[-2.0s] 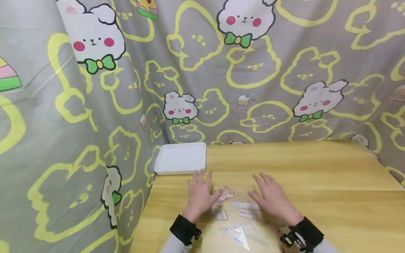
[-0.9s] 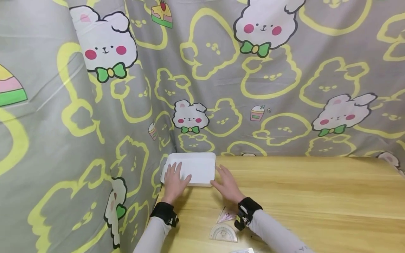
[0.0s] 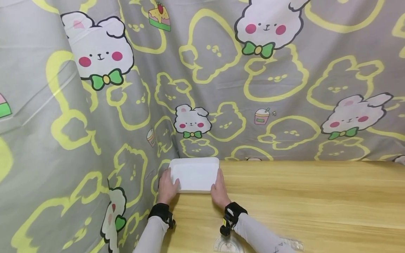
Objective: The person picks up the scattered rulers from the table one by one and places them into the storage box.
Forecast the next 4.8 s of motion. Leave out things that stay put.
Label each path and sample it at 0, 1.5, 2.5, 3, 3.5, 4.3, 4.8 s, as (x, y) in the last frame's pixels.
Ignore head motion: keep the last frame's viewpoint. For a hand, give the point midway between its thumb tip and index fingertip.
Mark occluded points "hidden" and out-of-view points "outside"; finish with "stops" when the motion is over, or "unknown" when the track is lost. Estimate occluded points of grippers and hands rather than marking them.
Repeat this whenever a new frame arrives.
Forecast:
white plastic tray: (194, 174) (203, 178) (217, 180) (226, 182) (232, 182) (242, 183) (250, 186)
left hand: (177, 174) (182, 182) (196, 184) (204, 185) (209, 186) (219, 187) (227, 189)
right hand: (222, 177) (233, 182) (249, 185) (260, 187) (267, 188) (279, 190) (288, 192)

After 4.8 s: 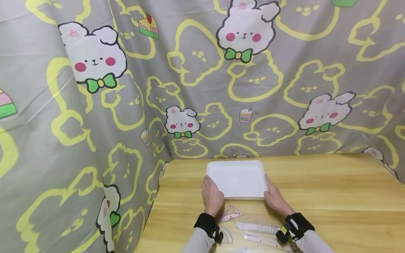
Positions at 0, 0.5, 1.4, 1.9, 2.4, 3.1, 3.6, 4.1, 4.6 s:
white plastic tray: (237, 180) (242, 179) (248, 180) (249, 184) stops
clear straight ruler: (259, 227) (259, 227) (259, 227) (259, 227) (259, 227) (262, 228) (263, 228) (264, 223) (261, 218)
left hand: (215, 184) (221, 183) (226, 183) (227, 191) (251, 205) (259, 230) (261, 231) (261, 227) (259, 220)
right hand: (271, 184) (278, 184) (284, 186) (286, 189) (277, 201) (277, 232) (276, 232) (277, 228) (275, 220)

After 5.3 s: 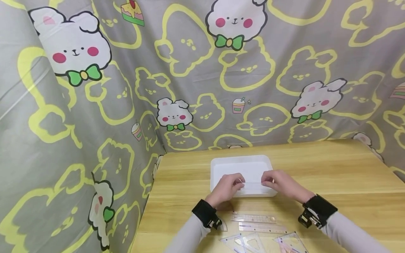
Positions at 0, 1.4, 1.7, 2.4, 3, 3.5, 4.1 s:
left hand: (249, 185) (254, 192) (255, 193) (248, 184) (247, 201) (250, 219) (253, 227)
right hand: (267, 185) (269, 190) (269, 191) (262, 189) (259, 208) (264, 223) (265, 227)

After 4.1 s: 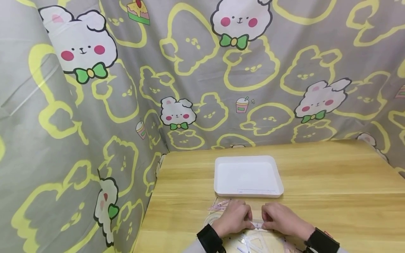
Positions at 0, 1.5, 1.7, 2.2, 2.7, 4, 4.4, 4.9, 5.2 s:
clear straight ruler: (256, 223) (245, 186) (244, 184) (243, 186) (241, 188) stops
left hand: (257, 225) (244, 186) (240, 183) (239, 184) (237, 187) (239, 188) (238, 187) (242, 190) (255, 206)
right hand: (269, 226) (256, 186) (256, 183) (255, 185) (254, 188) (255, 185) (255, 185) (260, 189) (264, 205)

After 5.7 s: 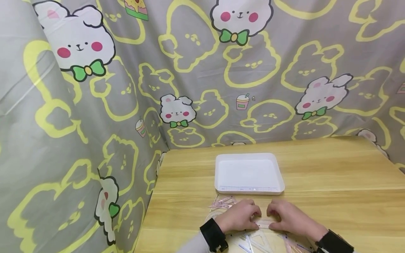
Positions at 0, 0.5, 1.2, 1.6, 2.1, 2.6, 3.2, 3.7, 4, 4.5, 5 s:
clear ruler with colored dots: (265, 224) (264, 225) (263, 221) (262, 212) (261, 199) (256, 185) (256, 186) (257, 188) (258, 188) (257, 189) (253, 189)
left hand: (264, 224) (264, 227) (264, 221) (263, 212) (259, 197) (255, 182) (253, 184) (255, 187) (255, 187) (255, 187) (252, 180)
right hand: (272, 224) (272, 227) (271, 222) (271, 213) (273, 198) (268, 183) (268, 183) (270, 187) (270, 188) (270, 189) (266, 183)

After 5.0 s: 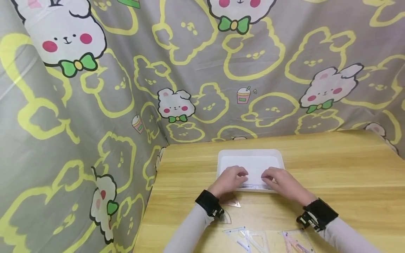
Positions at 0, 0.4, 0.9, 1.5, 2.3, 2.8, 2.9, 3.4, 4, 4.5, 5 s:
clear set square with blue markings: (240, 237) (240, 237) (241, 237) (241, 234) (242, 216) (242, 195) (240, 190) (236, 176) (230, 168) stops
left hand: (252, 177) (246, 190) (245, 230) (247, 240) (246, 215) (241, 192) (239, 188) (237, 169) (231, 164) (228, 164) (227, 166)
right hand: (267, 180) (256, 202) (245, 232) (246, 243) (247, 214) (254, 194) (253, 190) (248, 174) (240, 163) stops

